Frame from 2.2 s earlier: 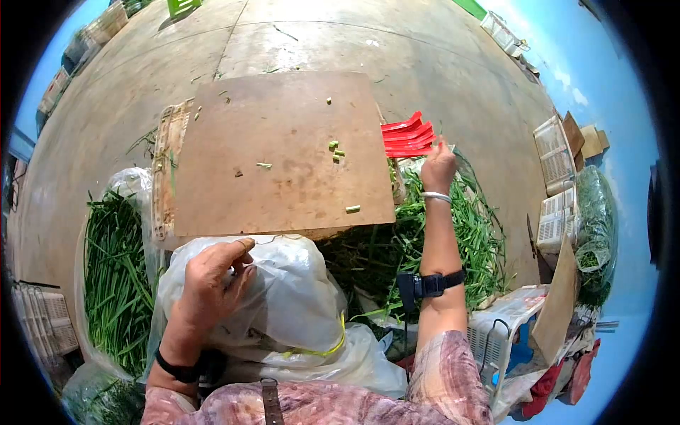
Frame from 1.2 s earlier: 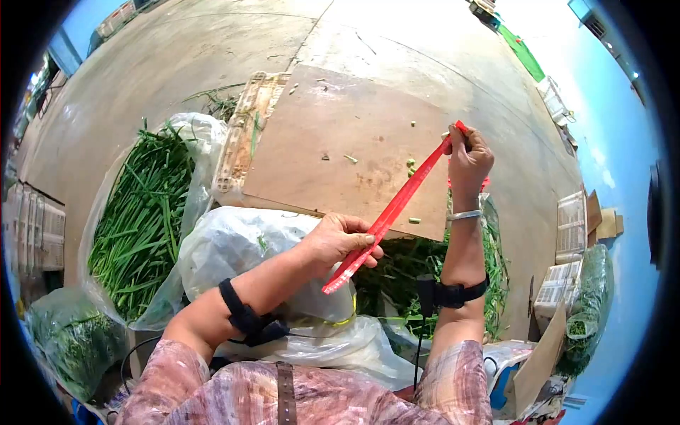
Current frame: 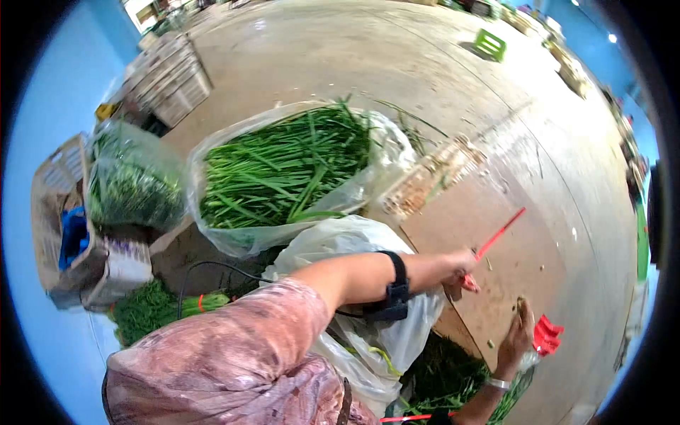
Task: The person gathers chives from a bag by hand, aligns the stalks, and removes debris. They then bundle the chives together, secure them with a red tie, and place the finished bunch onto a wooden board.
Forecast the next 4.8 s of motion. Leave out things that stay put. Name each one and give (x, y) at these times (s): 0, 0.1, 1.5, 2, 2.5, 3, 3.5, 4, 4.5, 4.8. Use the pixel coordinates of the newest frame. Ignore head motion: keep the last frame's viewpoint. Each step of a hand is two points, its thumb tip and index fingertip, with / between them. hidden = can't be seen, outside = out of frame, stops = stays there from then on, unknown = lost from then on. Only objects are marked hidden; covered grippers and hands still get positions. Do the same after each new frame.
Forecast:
red tie strip: (491, 243) (495, 243) (408, 231) stops
left hand: (469, 272)/(469, 279) (470, 269)/(468, 276) (223, 245)/(227, 227) (192, 189)/(188, 178) (189, 171)/(192, 161) (230, 185)/(222, 161) (225, 190)/(212, 164) (211, 190)/(203, 169) (197, 195)/(189, 180) (189, 193)/(181, 177)
right hand: (518, 313)/(524, 298) (492, 256)/(500, 238) (296, 211)/(292, 205) (221, 154)/(228, 142) (243, 114)/(247, 122) (507, 344)/(521, 303) (307, 150)/(326, 150) (449, 162)/(456, 167) (288, 156)/(291, 142) (216, 180)/(208, 159)

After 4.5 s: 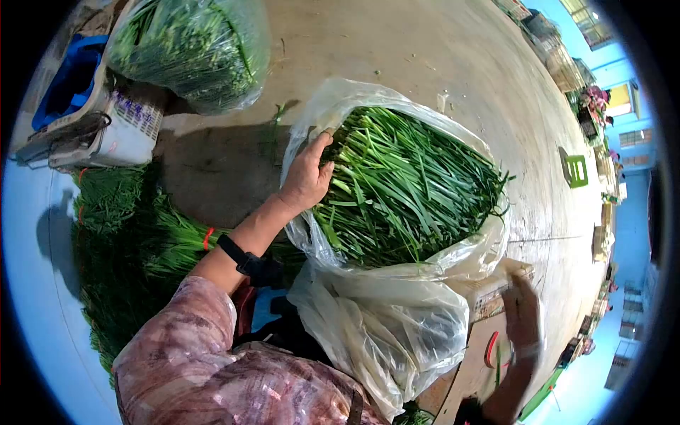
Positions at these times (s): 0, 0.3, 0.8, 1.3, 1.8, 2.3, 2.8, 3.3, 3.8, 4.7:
left hand: (330, 162)/(329, 131) (317, 149)/(319, 117) (341, 166)/(357, 138) (348, 160)/(358, 129) (360, 190)/(375, 169) (363, 247)/(367, 244) (377, 268)/(386, 262) (429, 283)/(446, 274) (435, 341)/(471, 311) (343, 178)/(344, 135)
right hand: (507, 289)/(511, 268) (363, 158)/(370, 122) (392, 153)/(394, 137) (498, 192)/(498, 191) (504, 391)/(508, 385) (439, 271)/(443, 265) (452, 288)/(455, 280) (450, 288)/(457, 263) (510, 403)/(507, 402) (340, 180)/(352, 141)

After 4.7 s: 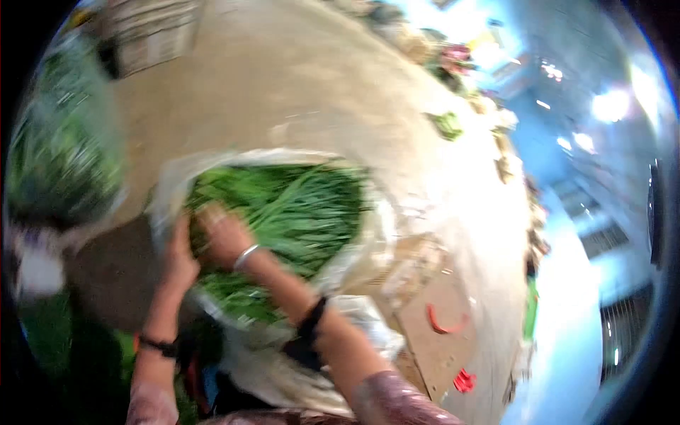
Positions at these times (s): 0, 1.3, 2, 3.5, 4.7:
bunch of green chives: hidden (247, 212) (255, 214) (286, 213) (420, 392)
left hand: (205, 247)/(190, 209) (235, 229)/(213, 190) (214, 237)/(182, 208) (259, 236)/(239, 191) outside/(462, 404)
right hand: (207, 248)/(203, 209) (237, 212)/(242, 181) (241, 211)/(245, 181) (274, 194)/(283, 175) (465, 403)/(471, 382)

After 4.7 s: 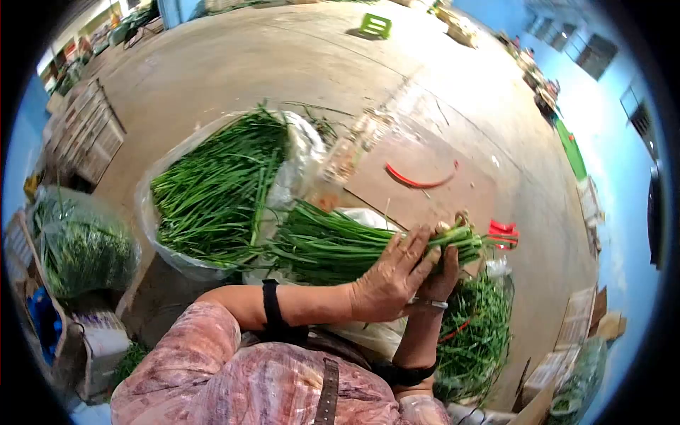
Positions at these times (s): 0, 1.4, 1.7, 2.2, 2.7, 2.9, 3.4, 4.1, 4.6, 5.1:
bunch of green chives: (367, 248) (558, 390) (548, 367) (503, 332) (472, 323) (472, 321) (466, 309) (449, 287) (435, 281) (435, 271)
left hand: (422, 303)/(437, 245) (480, 280)/(485, 280) (556, 337)/(581, 281) (504, 293)/(513, 324) (475, 323)/(472, 346) (480, 320)/(480, 340) (457, 325)/(459, 322) (429, 288)/(432, 294) (406, 287)/(408, 294) (401, 278)/(409, 290)

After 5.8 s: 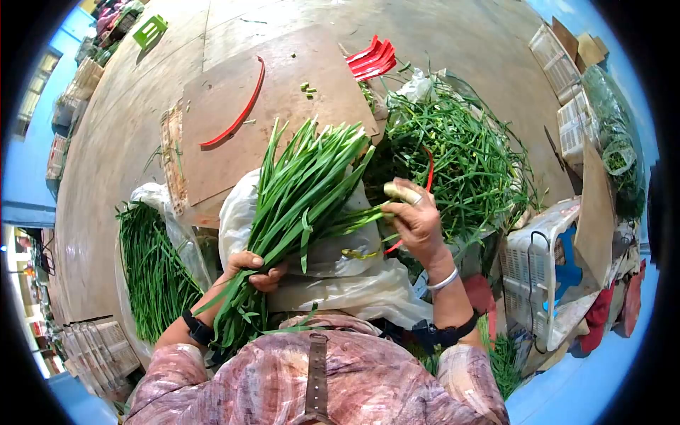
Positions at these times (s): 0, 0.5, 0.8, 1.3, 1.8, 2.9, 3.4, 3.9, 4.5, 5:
bunch of green chives: (294, 207) (297, 206) (300, 201) (320, 216) (324, 217) (314, 216) (302, 202) (306, 211) (300, 209) (298, 209)
left hand: (257, 258)/(290, 244) (276, 272)/(297, 252) (273, 275)/(283, 245) (287, 273)/(292, 258) (292, 275)/(299, 252) (281, 276)/(295, 246) (262, 264)/(275, 229) (264, 270)/(280, 240) (262, 270)/(274, 247) (263, 263)/(276, 246)
right hand: (389, 216)/(385, 203) (405, 146)/(408, 139) (409, 174)/(410, 130) (441, 171)/(441, 162) (392, 181)/(398, 185) (473, 148)/(475, 148) (394, 173)/(387, 151) (407, 181)/(408, 171) (387, 193)/(388, 189) (411, 173)/(411, 164)

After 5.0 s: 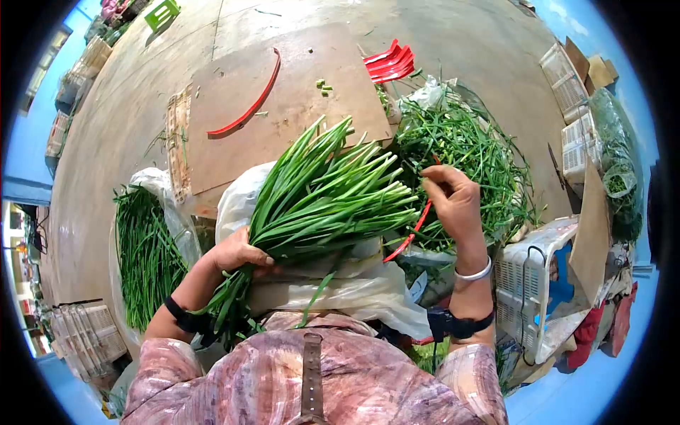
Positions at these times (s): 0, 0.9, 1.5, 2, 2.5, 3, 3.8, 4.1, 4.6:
bunch of green chives: (308, 207) (307, 207) (310, 208) (311, 211) (305, 206) (310, 207) (297, 207) (294, 201) (302, 208)
right hand: (424, 181)/(425, 172) (388, 189)/(395, 187) (460, 138)/(453, 138) (403, 187)/(405, 189) (400, 206)/(399, 201) (392, 184)/(386, 187) (424, 173)/(424, 163) (409, 172)/(414, 139) (401, 175)/(396, 173)

